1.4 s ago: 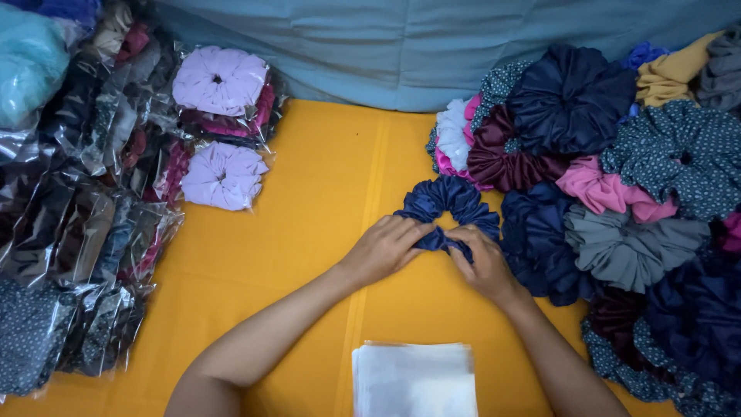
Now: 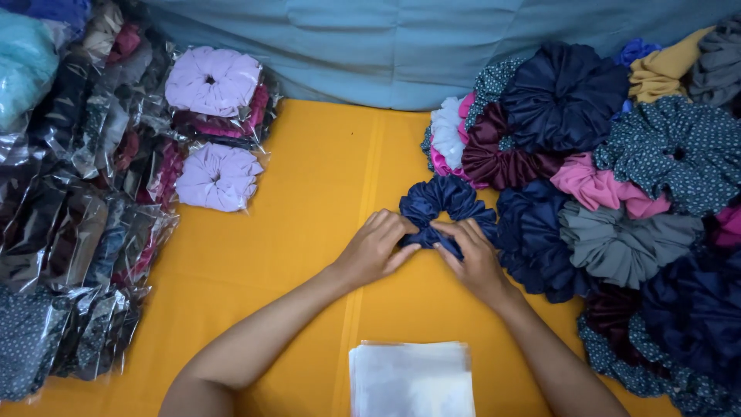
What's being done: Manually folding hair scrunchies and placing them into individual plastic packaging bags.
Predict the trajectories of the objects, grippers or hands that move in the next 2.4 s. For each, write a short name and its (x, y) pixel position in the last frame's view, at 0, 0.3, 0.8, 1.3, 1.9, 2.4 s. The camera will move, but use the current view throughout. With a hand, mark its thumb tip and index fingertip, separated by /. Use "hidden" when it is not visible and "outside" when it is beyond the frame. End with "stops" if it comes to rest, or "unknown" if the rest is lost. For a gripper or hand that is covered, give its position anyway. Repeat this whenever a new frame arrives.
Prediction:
left hand: (420, 246)/(417, 234) (425, 250)/(408, 247) (417, 247)/(412, 249) (438, 268)/(429, 269) (396, 235)/(418, 232) (397, 234)/(406, 229)
right hand: (435, 243)/(432, 225) (431, 250)/(434, 241) (428, 256)/(424, 253) (430, 267)/(425, 248) (429, 264)/(439, 253) (446, 241)/(436, 242)

